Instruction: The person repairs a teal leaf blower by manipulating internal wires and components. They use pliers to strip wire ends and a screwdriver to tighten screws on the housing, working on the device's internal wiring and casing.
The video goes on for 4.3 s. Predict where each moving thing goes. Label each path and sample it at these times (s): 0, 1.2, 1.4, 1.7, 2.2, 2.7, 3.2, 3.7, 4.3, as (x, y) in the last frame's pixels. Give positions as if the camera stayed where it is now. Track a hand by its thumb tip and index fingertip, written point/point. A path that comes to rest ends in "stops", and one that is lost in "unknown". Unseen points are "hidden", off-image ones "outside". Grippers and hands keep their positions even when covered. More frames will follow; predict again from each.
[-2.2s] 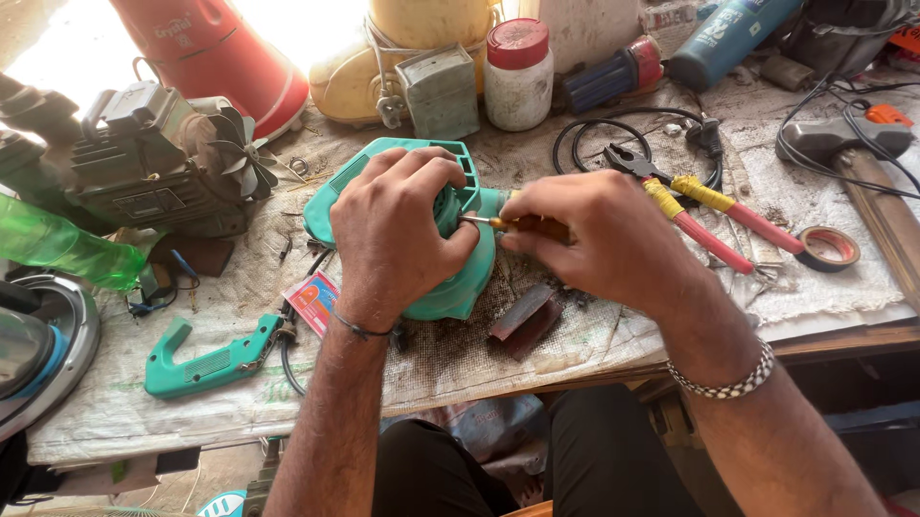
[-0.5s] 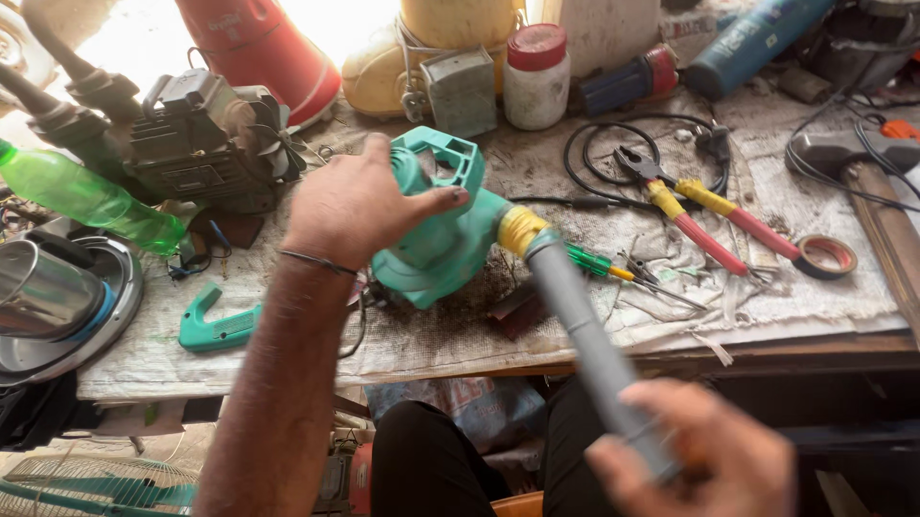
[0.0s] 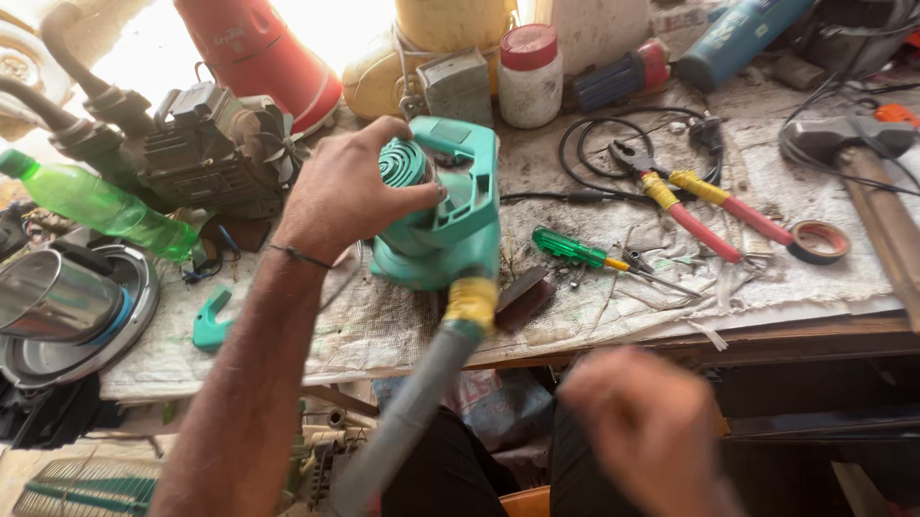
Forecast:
teal leaf blower: (436, 215) (459, 258) (432, 242) stops
red and yellow handled pliers: (673, 192) (673, 192) (673, 192) (673, 192) (678, 190) (688, 166) (651, 258) (637, 259) (626, 251)
small carbon brush with spring: hidden hidden hidden (557, 201) (559, 186) (576, 193) (562, 168) (552, 165) hidden
left hand: (434, 197)/(404, 136) (444, 249)/(488, 181) (482, 201)/(503, 142) (551, 199)/(545, 170) (559, 178)/(557, 187) (580, 212)/(578, 181) (561, 183)/(560, 160) (547, 174)/(543, 152) (540, 176)/(550, 171)
right hand: (582, 365)/(580, 345) (616, 257)/(628, 245) (601, 218)/(604, 209) (569, 196)/(572, 180) (663, 214)/(695, 185) (703, 199)/(708, 202) (658, 324)/(655, 301) (640, 324)/(643, 297) (622, 300)/(646, 278)

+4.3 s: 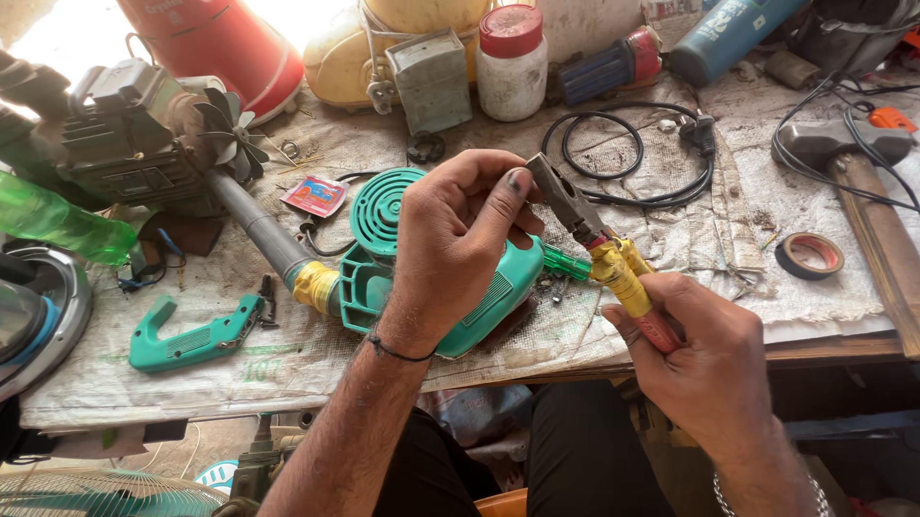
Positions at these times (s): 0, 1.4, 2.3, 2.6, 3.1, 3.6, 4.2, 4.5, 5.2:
red and yellow handled pliers: (612, 263) (618, 273) (614, 280) (615, 281) (624, 270) (641, 272) (636, 272) stops
small carbon brush with spring: hidden hidden hidden hidden (555, 212) (542, 189) stops
left hand: (521, 179)/(532, 174) (548, 221)/(549, 223) (563, 248)/(567, 231) (563, 251)/(566, 235) (550, 230)/(552, 221) (534, 214)/(536, 195) (539, 214)/(541, 199) (539, 213)/(539, 205) (530, 205)/(535, 193)
right hand: (605, 311)/(631, 289) (620, 335)/(625, 321) (604, 304)/(607, 294) (620, 309)/(614, 289) (626, 336)/(621, 326) (646, 334)/(647, 316) (639, 332)/(646, 327) (633, 322)/(653, 316) (626, 318)/(643, 311)

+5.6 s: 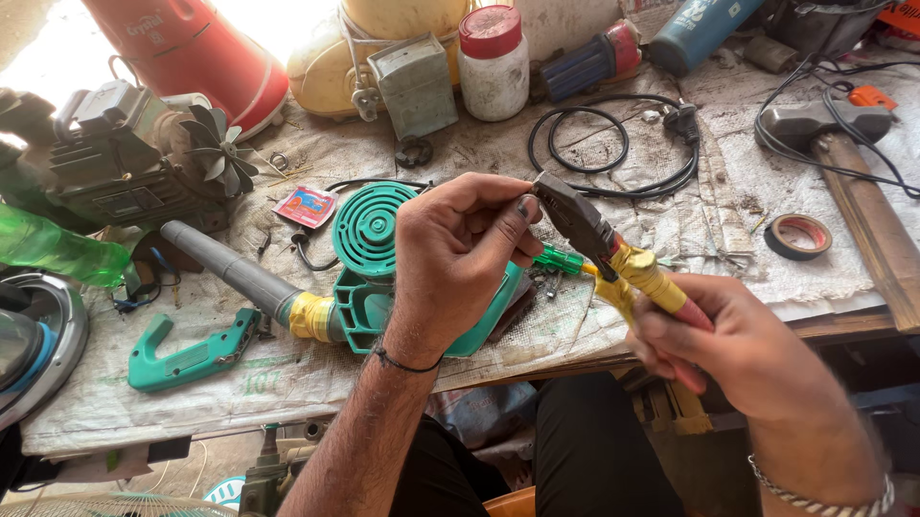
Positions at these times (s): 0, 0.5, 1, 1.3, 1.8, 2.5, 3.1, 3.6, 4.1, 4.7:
red and yellow handled pliers: (624, 270) (624, 257) (625, 260) (624, 268) (625, 264) (624, 259) (633, 277) (659, 228) (684, 238) (618, 271)
small carbon brush with spring: (533, 188) (530, 185) (530, 176) (534, 177) (529, 186) (530, 178) (538, 183) (537, 204) (558, 229) (536, 212)
left hand: (529, 207)/(535, 197) (529, 204)/(533, 194) (527, 197)/(528, 180) (526, 200)/(532, 180) (532, 206)/(530, 197) (528, 194)/(531, 182) (530, 204)/(535, 183) (538, 213)/(542, 179) (567, 235)/(568, 214) (521, 212)/(528, 206)
right hand: (637, 321)/(642, 331) (630, 302)/(642, 302) (623, 309)/(642, 298) (628, 320)/(628, 324) (625, 307)/(646, 306) (625, 315)/(642, 320) (641, 329)/(646, 339) (648, 279)/(664, 263) (659, 312)/(658, 297) (633, 346)/(625, 324)

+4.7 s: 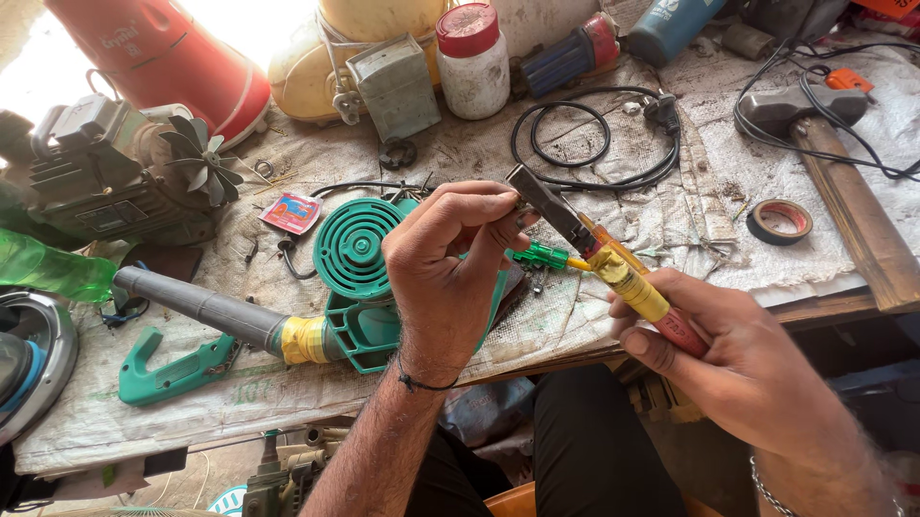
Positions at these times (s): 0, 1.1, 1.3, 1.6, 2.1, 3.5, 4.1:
red and yellow handled pliers: (607, 264) (636, 257) (695, 231) (693, 238) (673, 237) (601, 253) (612, 247)
small carbon brush with spring: (520, 208) (524, 183) hidden hidden hidden hidden hidden
left hand: (505, 210)/(512, 203) (517, 201)/(522, 184) (515, 204)/(520, 196) (516, 198)/(522, 186) (533, 208)/(533, 190) (529, 215)/(534, 215) (541, 214)/(543, 208)
right hand: (624, 338)/(616, 316) (652, 319)/(668, 281) (693, 287)/(712, 261) (701, 296)/(716, 271) (681, 296)/(694, 271) (618, 318)/(614, 306) (631, 306)/(651, 308)

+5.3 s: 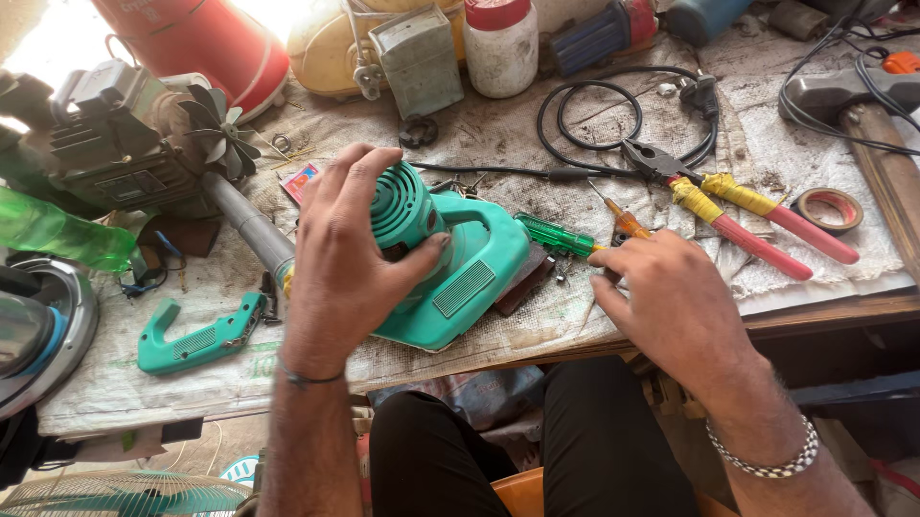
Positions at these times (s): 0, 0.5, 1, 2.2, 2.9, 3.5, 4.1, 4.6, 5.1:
teal leaf blower: (431, 266) (434, 268) (421, 277) (433, 282) (436, 298) (417, 290) (412, 288) (429, 291) (438, 291)
small carbon brush with spring: hidden hidden (426, 236) hidden hidden (426, 260) (437, 263) (446, 266) (470, 266)
left hand: (439, 243)/(395, 150) (430, 254)/(390, 163) (418, 259)/(378, 169) (424, 269)/(383, 183) (427, 278)/(403, 185) (414, 275)/(398, 177) (417, 273)/(399, 178) (432, 276)/(404, 177) (448, 270)/(446, 268)
right hand: (594, 282)/(599, 263) (501, 233)/(502, 221) (430, 239)/(445, 212) (570, 260)/(563, 248) (551, 232)/(567, 230) (438, 273)/(453, 258) (429, 269)/(444, 253) (456, 246)/(458, 228) (488, 271)/(503, 226)

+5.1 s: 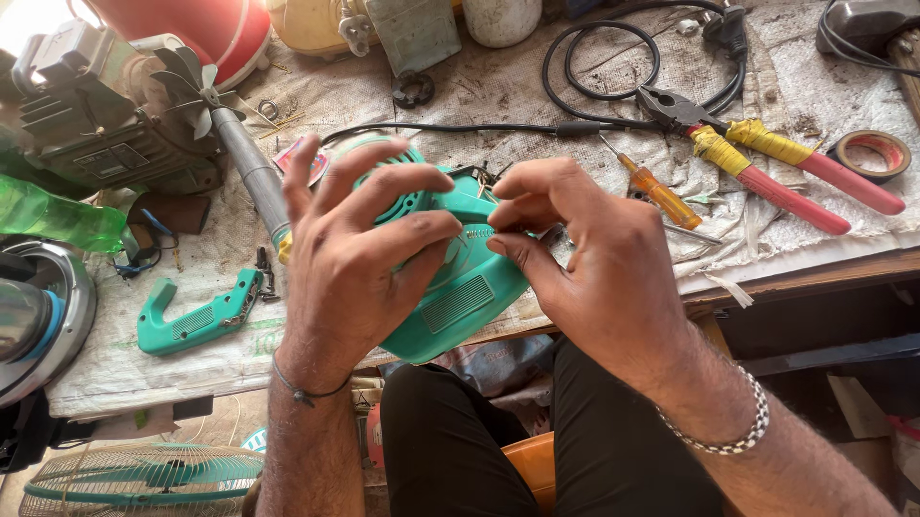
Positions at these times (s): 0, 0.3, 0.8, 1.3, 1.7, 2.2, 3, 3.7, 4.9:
orange handled screwdriver: (654, 188) (654, 188) (654, 188) (654, 188) (654, 188) (654, 188) (654, 188) (645, 172) hidden
small carbon brush with spring: (473, 234) (472, 234) (466, 231) (458, 225) (460, 229) (446, 223) (435, 224) hidden hidden
left hand: (450, 238)/(448, 237) (451, 235)/(448, 228) (448, 236)/(440, 234) (449, 237)/(446, 217) (452, 233)/(446, 223) (448, 234)/(444, 212) (450, 237)/(440, 199) (452, 232)/(447, 224) (460, 230)/(450, 220)
right hand: (492, 238)/(507, 189) (496, 240)/(536, 186) (486, 242)/(527, 195) (471, 238)/(498, 213) (462, 252)/(480, 210) (454, 241)/(470, 184) (448, 224)/(475, 163) (663, 197)/(655, 177) (533, 189)/(532, 172)

